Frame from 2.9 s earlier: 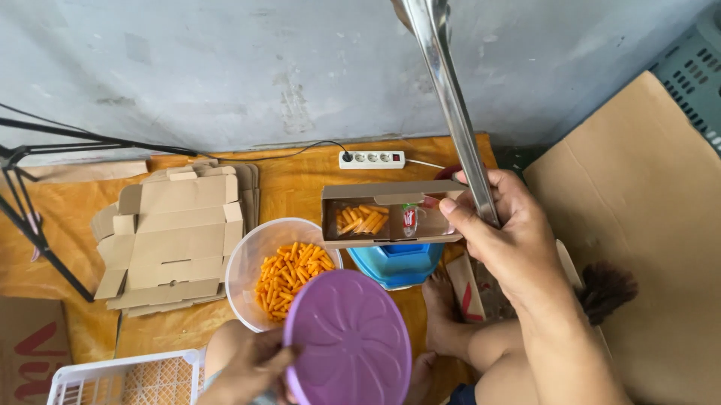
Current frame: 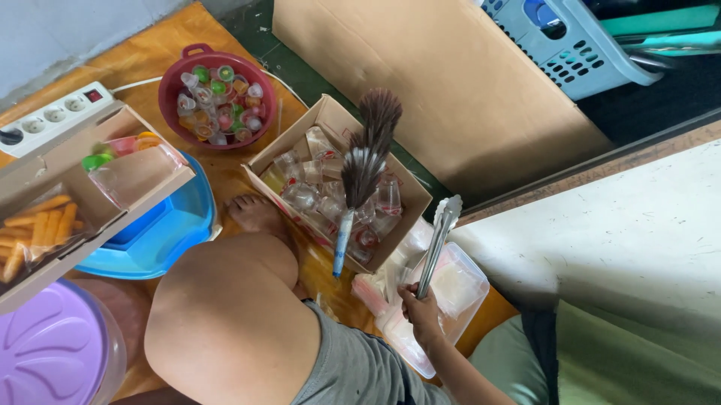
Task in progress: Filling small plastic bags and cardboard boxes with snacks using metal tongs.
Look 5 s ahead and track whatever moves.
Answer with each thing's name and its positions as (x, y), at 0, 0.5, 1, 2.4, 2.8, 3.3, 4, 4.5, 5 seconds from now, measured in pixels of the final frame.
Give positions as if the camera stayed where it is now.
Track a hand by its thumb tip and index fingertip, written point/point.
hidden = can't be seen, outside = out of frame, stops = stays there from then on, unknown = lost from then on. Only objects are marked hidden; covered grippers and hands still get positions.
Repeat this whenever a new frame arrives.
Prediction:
metal tongs: (436, 245) (428, 247) (445, 245) (430, 240) (395, 242) (470, 129) (245, 19) (221, 23) outside
long cardboard snack box: (79, 202) (79, 202) (79, 202) (79, 202) (79, 202) (79, 202) (79, 202) (70, 207) outside
small clear zip bag: hidden hidden hidden (335, 282) (337, 276) (328, 262) (213, 126) (219, 148) (101, 287)
right hand: (399, 290)/(413, 291) (397, 293)/(407, 295) (411, 292)/(422, 294) (428, 285)/(436, 287) (380, 284)/(392, 289) (398, 229)/(402, 213) (209, 90)/(216, 87) (198, 116)/(207, 107) (50, 259)/(48, 252)

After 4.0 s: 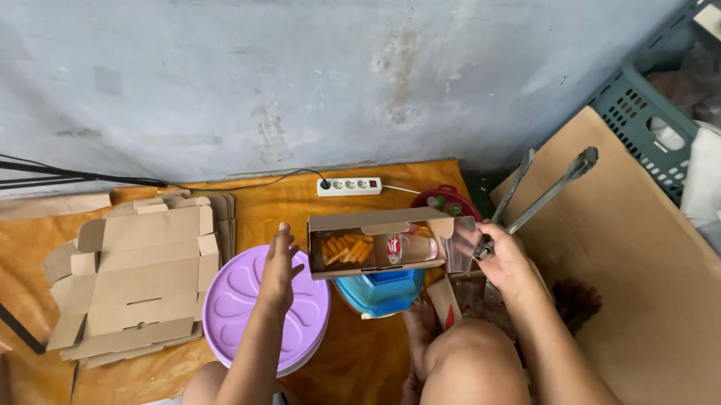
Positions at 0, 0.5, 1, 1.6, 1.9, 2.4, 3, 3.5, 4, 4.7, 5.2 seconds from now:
metal tongs: (527, 200) (502, 192) (340, 209) (481, 115) (548, 119) (601, 140) (608, 150) (586, 141) (525, 133) (398, 149) (391, 149)
long cardboard snack box: (379, 243) (368, 245) (248, 305) (227, 309) stops
blue octagonal lid: (383, 286) (383, 286) (383, 286) (383, 286) (376, 260) (380, 262) (467, 261) (496, 302) (490, 290) stops
small clear zip bag: (460, 244) (446, 256) (338, 298) (411, 227) (434, 224) (488, 223) (487, 210) (481, 215) (460, 232) (396, 256) (395, 245)
left hand: (283, 224)/(288, 233) (292, 229)/(294, 226) (162, 308)/(174, 292) (164, 310)/(168, 300) (376, 279)/(340, 259) (354, 253)/(337, 240) (440, 247)/(420, 229) (482, 286)/(455, 286) (425, 245)/(446, 244) (387, 238)/(385, 251) (390, 244)/(370, 232)
right hand: (474, 224)/(479, 224) (449, 232)/(456, 229) (330, 264)/(333, 260) (428, 195)/(438, 195) (456, 177)/(468, 181) (512, 182)/(522, 184) (529, 176)/(544, 180) (507, 180)/(519, 181) (473, 192)/(481, 191) (418, 234)/(430, 230) (413, 229)/(421, 224)

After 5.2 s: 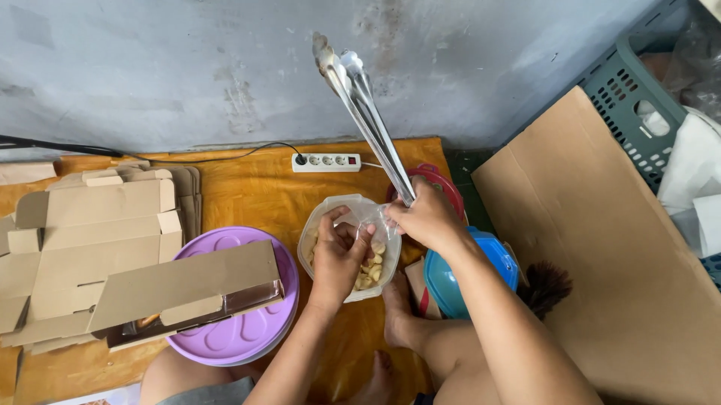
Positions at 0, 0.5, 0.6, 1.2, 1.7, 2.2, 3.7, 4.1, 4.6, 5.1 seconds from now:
metal tongs: (368, 121) (317, 179) (315, 185) (356, 182) (404, 230) (383, 251) (387, 242) (384, 241) (373, 235) (384, 244)
small clear zip bag: (370, 228) (360, 236) (360, 239) (349, 242) (333, 238) (338, 245) stops
left hand: (364, 226)/(344, 213) (346, 219)/(347, 226) (349, 221)/(349, 228) (335, 237)/(333, 228) (314, 240)/(313, 223) (323, 245)/(320, 231) (323, 243)/(318, 235) (326, 244)/(323, 235) (326, 244)/(322, 233) (320, 241)/(317, 235)
right hand: (389, 211)/(398, 206) (363, 236)/(381, 220) (369, 228)/(381, 220) (377, 217)/(410, 209) (425, 242)/(433, 222) (409, 247)/(411, 250) (426, 258)/(416, 233) (414, 257)/(407, 234) (397, 253)/(395, 228) (411, 248)/(409, 237)

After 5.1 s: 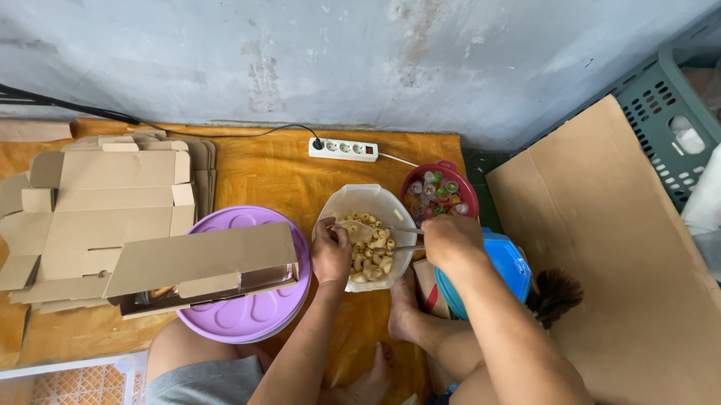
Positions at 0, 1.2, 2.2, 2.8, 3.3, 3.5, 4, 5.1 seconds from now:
metal tongs: (403, 239) (411, 236) (389, 244) (389, 243) (385, 237) (394, 233) (421, 229) (402, 235)
right hand: (431, 245)/(428, 233) (451, 254)/(441, 228) (412, 244)/(409, 245) (415, 234)/(412, 244) (403, 230)/(405, 245) (414, 231)/(414, 237) (465, 249)/(454, 227) (424, 242)/(424, 240)

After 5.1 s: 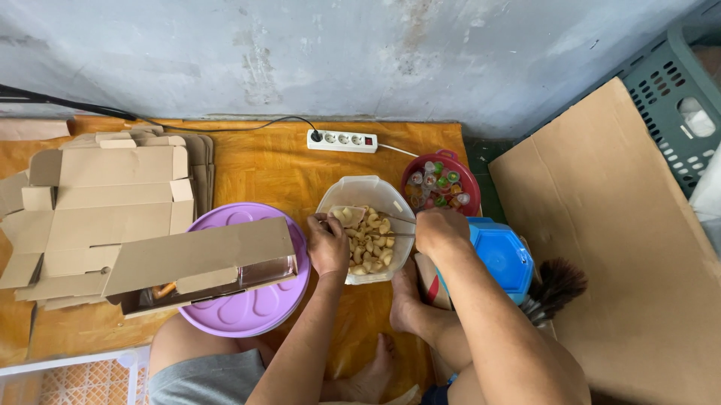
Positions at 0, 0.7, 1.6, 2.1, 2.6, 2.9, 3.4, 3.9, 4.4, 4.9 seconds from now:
metal tongs: (401, 227) (396, 228) (391, 226) (401, 225) (419, 221) (419, 212) (392, 229) (393, 217) (402, 227) (423, 215)
right hand: (423, 233)/(424, 232) (417, 228)/(416, 237) (407, 221)/(413, 235) (429, 235)/(427, 225) (455, 239)/(447, 218) (453, 234)/(447, 210) (410, 227)/(410, 224) (414, 218)/(418, 226) (441, 243)/(432, 218) (457, 236)/(454, 210)

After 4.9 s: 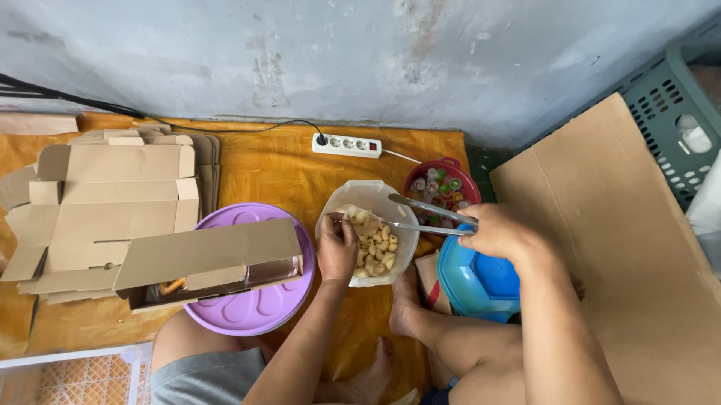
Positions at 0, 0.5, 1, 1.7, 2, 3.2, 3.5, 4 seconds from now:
metal tongs: (428, 218) (396, 246) (395, 247) (393, 249) (403, 240) (411, 229) (403, 221) (414, 233)
right hand: (461, 240)/(459, 214) (419, 259)/(420, 243) (419, 257)/(418, 247) (417, 260)/(413, 249) (430, 252)/(425, 237) (440, 243)/(434, 220) (427, 241)/(424, 217) (441, 243)/(436, 225)

